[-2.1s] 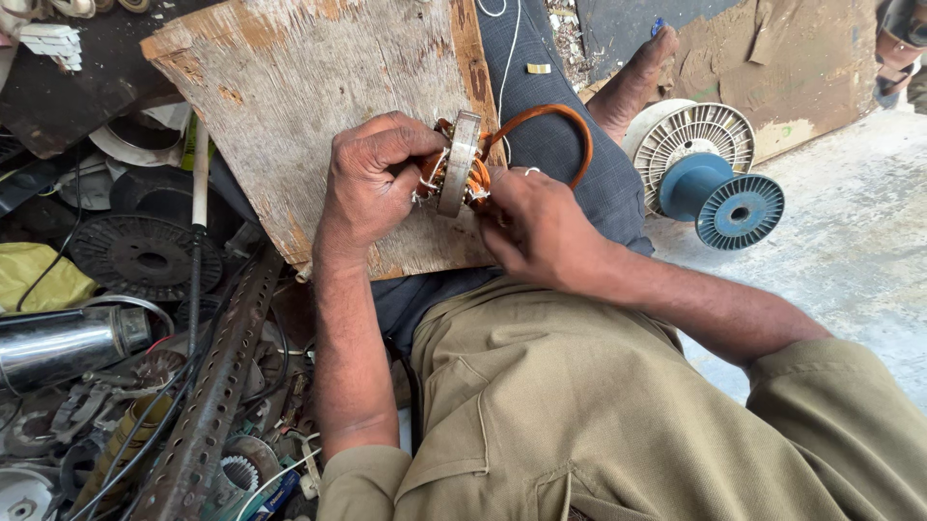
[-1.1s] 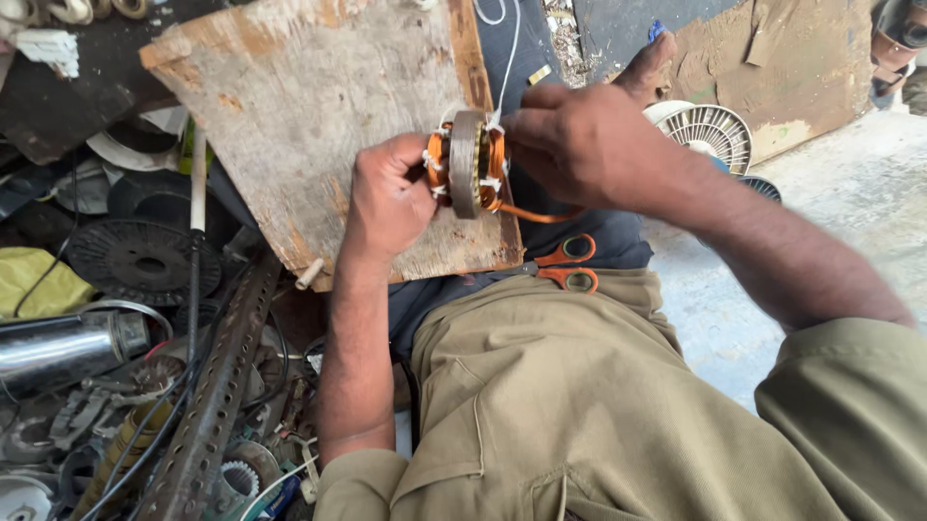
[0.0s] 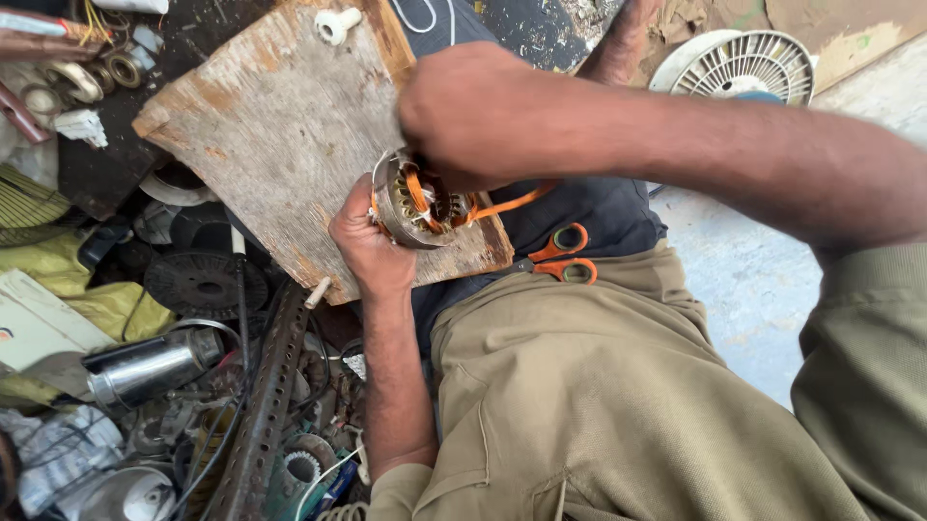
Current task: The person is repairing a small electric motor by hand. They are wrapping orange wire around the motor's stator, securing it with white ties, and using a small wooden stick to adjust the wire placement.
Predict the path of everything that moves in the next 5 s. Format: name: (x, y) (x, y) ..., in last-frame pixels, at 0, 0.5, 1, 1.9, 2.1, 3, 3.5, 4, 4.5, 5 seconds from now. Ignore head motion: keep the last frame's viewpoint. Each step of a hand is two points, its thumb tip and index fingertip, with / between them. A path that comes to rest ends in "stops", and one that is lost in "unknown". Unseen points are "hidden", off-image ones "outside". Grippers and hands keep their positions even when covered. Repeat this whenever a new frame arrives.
motor stator with orange wire coils: (414, 200) (420, 185) (426, 183) (433, 190) (428, 187) (527, 238) stops
left hand: (434, 189)/(407, 167) (429, 177)/(405, 169) (424, 178)/(411, 163) (424, 182)/(418, 161) (425, 179)/(417, 162) (510, 243)/(493, 247) (516, 241)/(509, 233) (521, 240)/(512, 239) (518, 244)/(511, 235) (524, 248)/(510, 247)
right hand: (441, 161)/(443, 139) (483, 159)/(462, 134) (470, 172)/(453, 135) (474, 176)/(474, 151) (468, 179)/(471, 156) (568, 242)/(557, 218) (571, 249)/(553, 216) (565, 240)/(553, 215) (566, 244)/(557, 223) (568, 243)/(559, 224)

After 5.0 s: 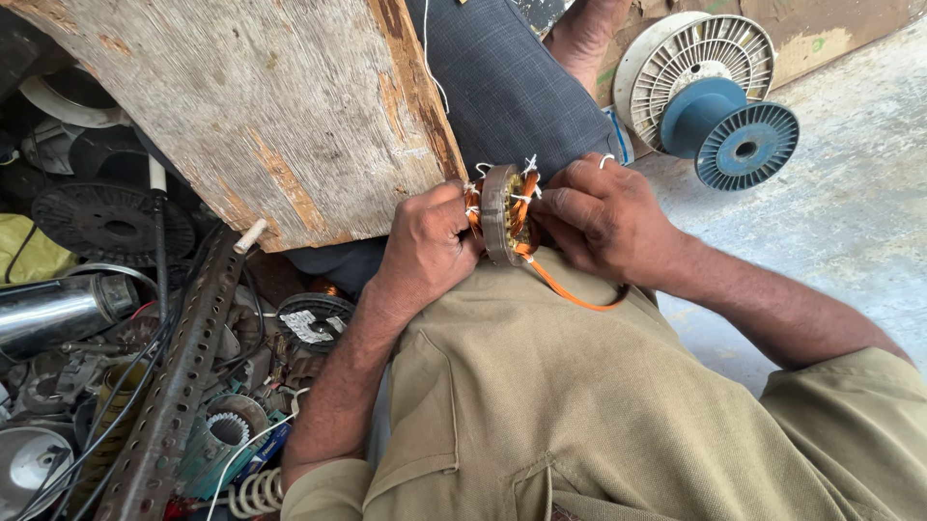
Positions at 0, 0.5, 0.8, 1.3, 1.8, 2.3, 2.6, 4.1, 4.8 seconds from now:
motor stator with orange wire coils: (504, 216) (498, 219) (513, 218) (543, 218) (463, 102) (419, 70) (405, 37) (411, 68) (468, 43)
left hand: (495, 228)/(481, 225) (491, 238)/(478, 225) (488, 235)/(485, 231) (475, 256)/(480, 253) (412, 156)/(393, 154) (377, 72)/(358, 56) (387, 39)/(361, 49) (376, 72)/(363, 44) (388, 60)/(380, 76)
right hand: (542, 227)/(536, 207) (545, 234)/(528, 209) (544, 225)/(543, 203) (537, 231)/(522, 189) (460, 111)/(411, 58) (422, 31)/(431, 11) (424, 15)/(444, 3) (446, 62)/(422, 45) (450, 70)/(415, 37)

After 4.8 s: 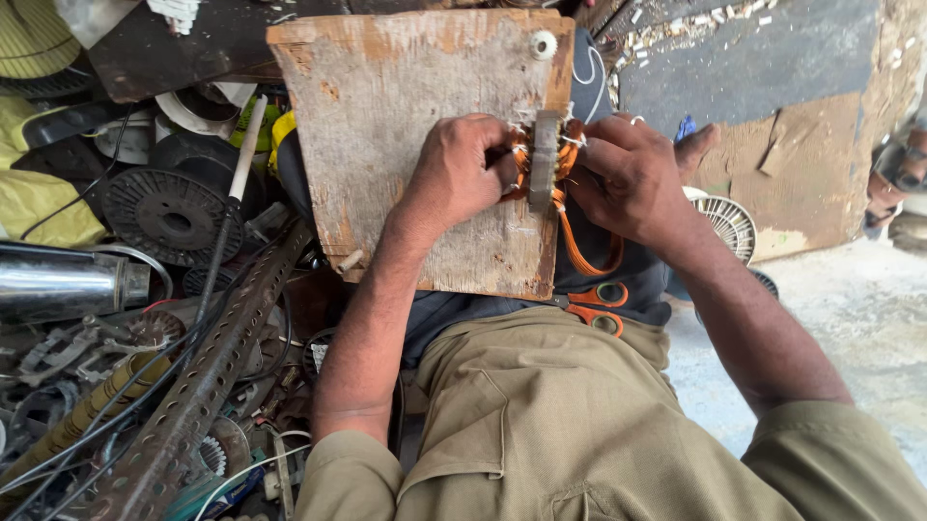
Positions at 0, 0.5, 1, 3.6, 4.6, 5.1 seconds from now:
motor stator with orange wire coils: (545, 161) (553, 163) (559, 125) stops
left hand: (508, 156)/(499, 165) (520, 180)/(505, 90) (543, 250)/(528, 64) unknown
right hand: (570, 179)/(561, 149) (582, 181)/(574, 150) (649, 136)/(659, 105) (661, 125)/(665, 115) (666, 123)/(668, 118) (668, 123)/(676, 112)

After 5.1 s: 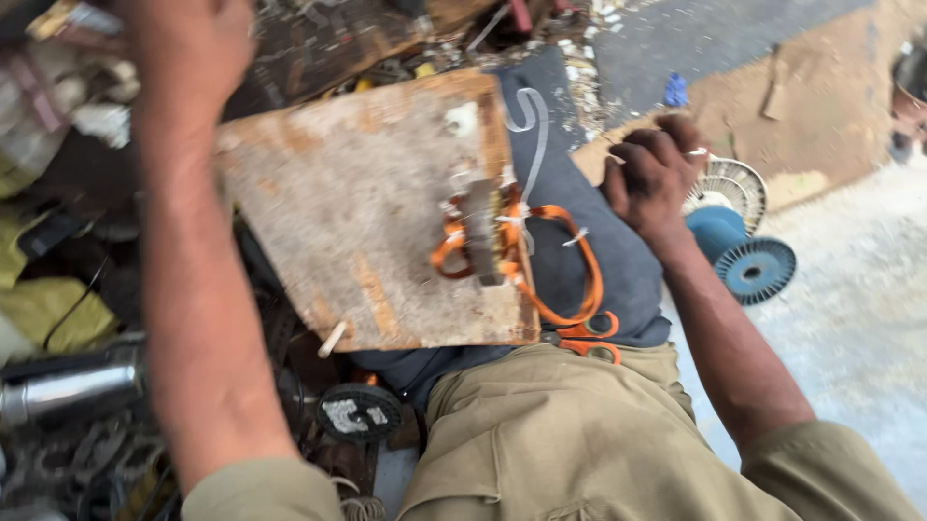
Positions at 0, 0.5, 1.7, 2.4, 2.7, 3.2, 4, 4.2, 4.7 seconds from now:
motor stator with orange wire coils: (485, 233) (485, 233) (464, 252) (440, 230) (445, 222) (449, 258) (474, 199) (461, 234) (459, 290)
left hand: outside (519, 334)/(513, 177) (485, 295)/(454, 199) (464, 276)/(427, 176) (467, 283)/(418, 166) (409, 271)/(405, 237) (478, 244)/(433, 161) (476, 286)/(438, 169) (484, 323)/(441, 240)
right hand: (612, 162)/(617, 149) (640, 158)/(706, 104) (622, 165)/(684, 110) (576, 71)/(574, 47) (542, 41)/(546, 22) (522, 32)/(529, 20) (542, 20)/(550, 21) (553, 18)/(561, 20) (545, 213)/(544, 199)

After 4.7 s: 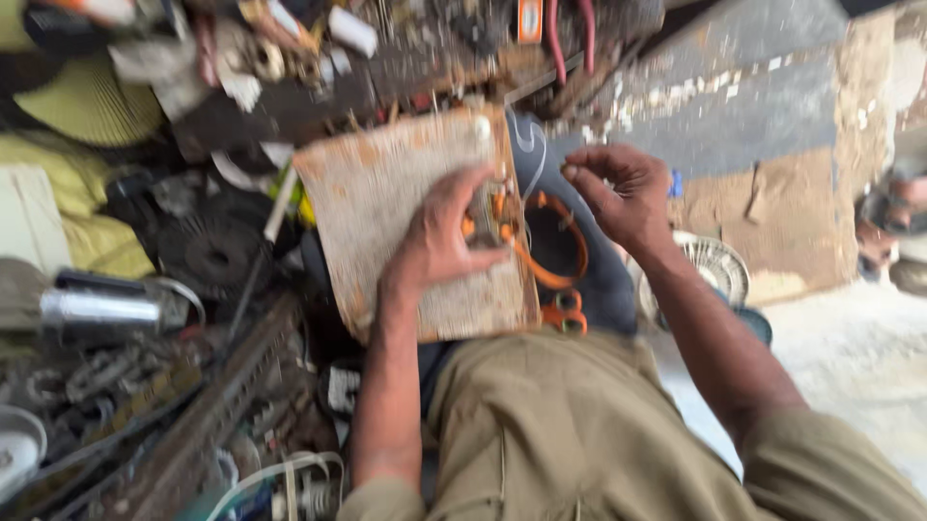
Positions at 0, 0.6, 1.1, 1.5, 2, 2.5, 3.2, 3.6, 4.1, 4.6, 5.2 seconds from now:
left hand: (502, 256)/(486, 165) (515, 237)/(510, 215) (521, 212)/(508, 203) (533, 224)/(515, 209) (466, 213)/(459, 200) (451, 237)/(461, 227) (471, 231)/(467, 228) (471, 230)/(457, 234) (468, 232)/(458, 232) (469, 234)/(471, 221) (468, 225)/(468, 222)
right hand: (567, 168)/(568, 159) (521, 223)/(515, 195) (527, 205)/(531, 197) (534, 216)/(531, 204) (532, 205)/(534, 198) (525, 217)/(527, 201) (519, 227)/(519, 207) (517, 233)/(516, 208) (515, 236)/(510, 209) (515, 217)/(526, 211) (513, 216)/(526, 209)

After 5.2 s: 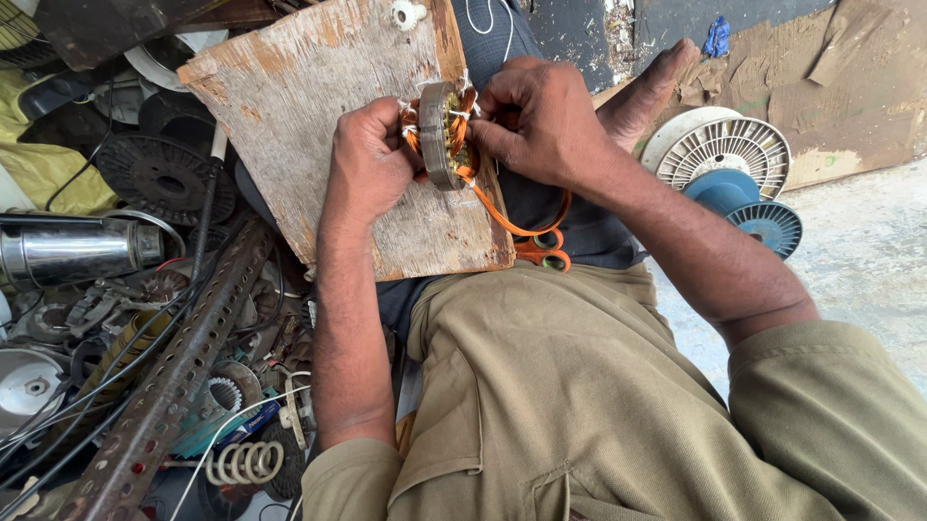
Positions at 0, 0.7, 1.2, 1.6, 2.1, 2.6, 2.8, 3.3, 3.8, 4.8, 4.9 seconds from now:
motor stator with orange wire coils: (443, 136) (441, 142) (428, 152) (412, 160) (407, 169) (400, 185) (428, 174) (448, 163) (455, 159) (474, 144) (474, 142)
left hand: (425, 141)/(422, 138) (430, 145)/(424, 138) (389, 149)/(400, 129) (444, 202)/(417, 170) (431, 185)/(419, 170) (450, 201)/(445, 181) (468, 207)/(455, 189) (475, 182)/(472, 174) (472, 171)/(464, 171) (475, 167)/(458, 167) (477, 163)/(461, 163)
right hand: (476, 127)/(494, 117) (479, 129)/(495, 121) (487, 133)/(496, 122) (478, 128)/(486, 120) (482, 130)/(468, 123) (461, 207)/(473, 150) (505, 185)/(503, 141) (512, 176)/(516, 110) (503, 186)/(488, 169) (499, 167)/(503, 157) (508, 165)/(511, 160)

